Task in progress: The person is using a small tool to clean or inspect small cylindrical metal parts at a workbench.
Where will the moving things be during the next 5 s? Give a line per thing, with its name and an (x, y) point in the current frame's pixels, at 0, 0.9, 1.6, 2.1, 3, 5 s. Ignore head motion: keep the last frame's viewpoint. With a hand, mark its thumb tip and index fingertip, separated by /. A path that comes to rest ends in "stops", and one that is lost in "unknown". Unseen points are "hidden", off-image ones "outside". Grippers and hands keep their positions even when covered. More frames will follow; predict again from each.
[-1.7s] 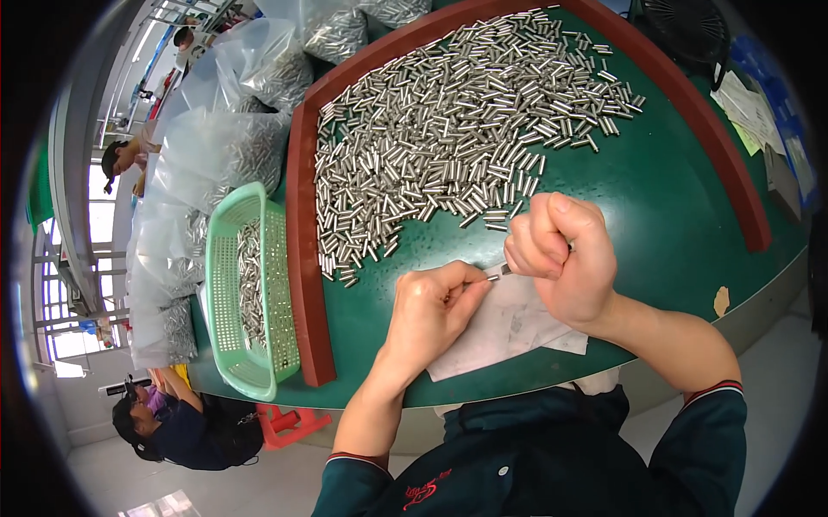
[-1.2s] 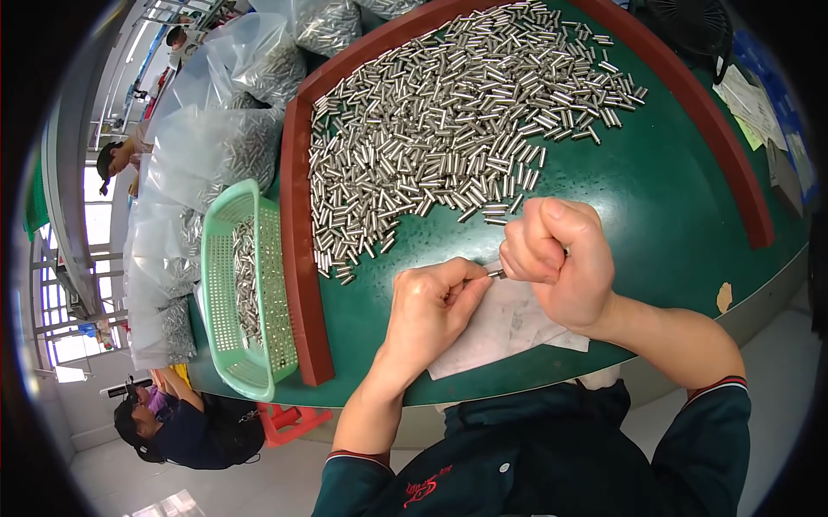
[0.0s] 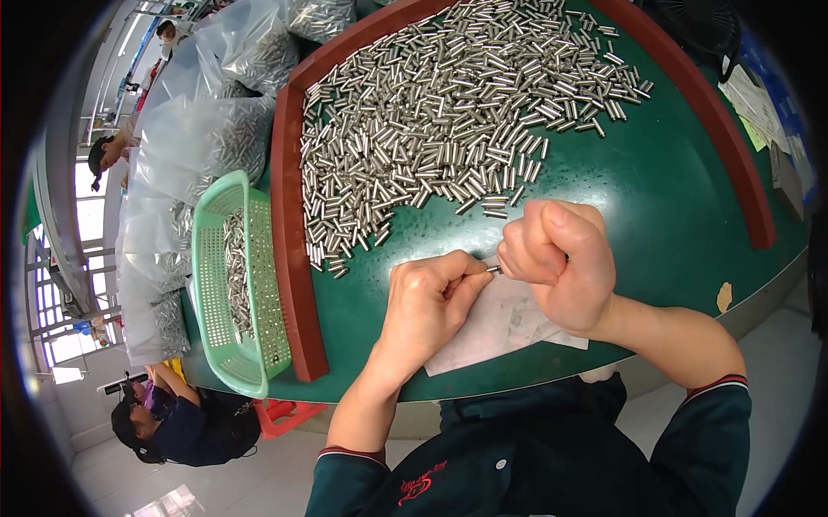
small steel cylinder: (492, 269) (425, 228) hidden hidden hidden hidden
small steel cylinder: hidden hidden hidden (478, 231) (490, 265) (427, 230)
handful of small steel cylinders: hidden hidden (406, 255) (436, 257) (450, 283) (410, 265)
left hand: (477, 279)/(473, 277) (412, 231)/(418, 235) (402, 214)/(417, 238) (466, 239)/(456, 239) (477, 273)/(469, 274) (402, 225)/(422, 228)

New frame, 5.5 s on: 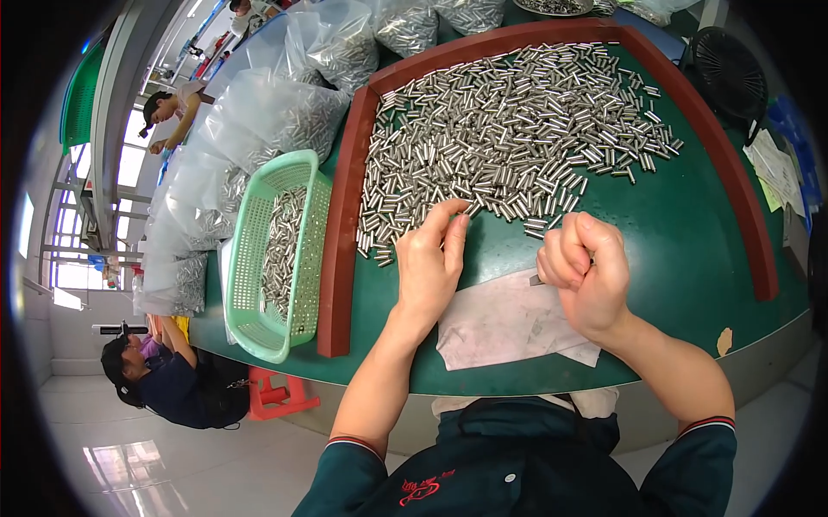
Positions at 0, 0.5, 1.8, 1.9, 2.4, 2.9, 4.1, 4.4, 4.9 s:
small steel cylinder: hidden hidden (522, 282) (521, 281) (519, 276) (471, 237) (461, 235) hidden hidden
left hand: (457, 218)/(458, 211) (452, 222)/(448, 213) (509, 286)/(501, 286) (509, 286)/(501, 287) (509, 280)/(500, 280) (458, 236)/(470, 232) (452, 237)/(471, 222) (423, 213)/(448, 245) (470, 238)/(471, 224)

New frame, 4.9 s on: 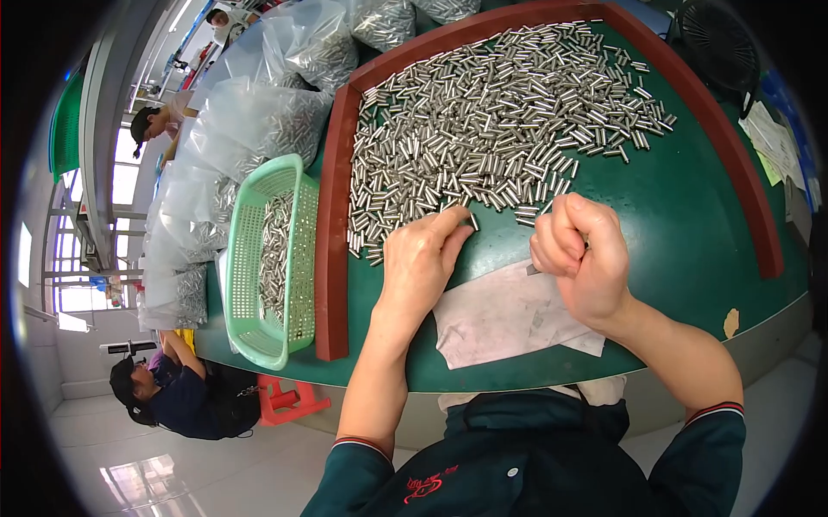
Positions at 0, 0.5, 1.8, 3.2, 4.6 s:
small steel cylinder: hidden (495, 249) (515, 276) hidden hidden
left hand: (460, 230)/(460, 216) (484, 256)/(477, 250) (507, 284)/(490, 288) (405, 224)/(428, 219) (461, 213)/(445, 213)
right hand: (567, 202)/(580, 253) (566, 201)/(580, 251) (549, 229)/(569, 273) (562, 202)/(578, 254) unknown

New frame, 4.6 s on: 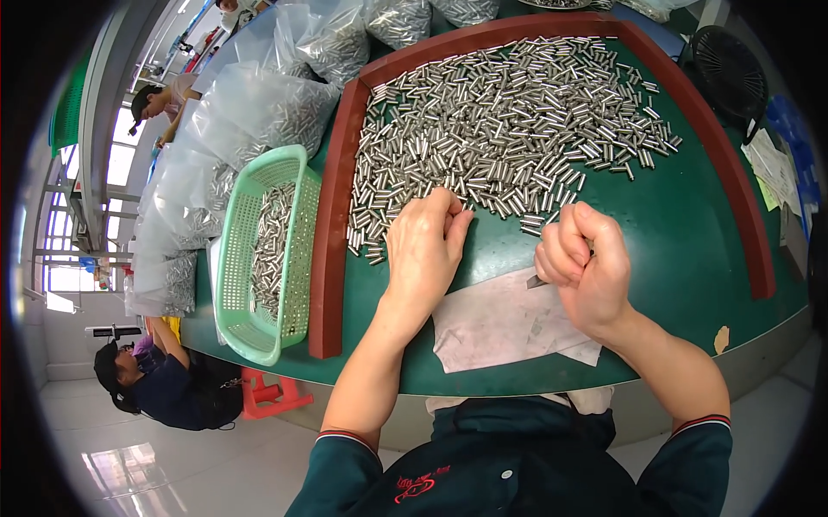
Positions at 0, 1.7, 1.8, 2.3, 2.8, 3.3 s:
small steel cylinder: hidden (519, 283) (519, 283) (519, 281) (518, 279) (493, 251)
left hand: (465, 218)/(449, 217) (508, 287)/(504, 280) (507, 287)/(504, 280) (507, 286)/(502, 281) (508, 282)/(504, 276) (481, 244)/(498, 239)

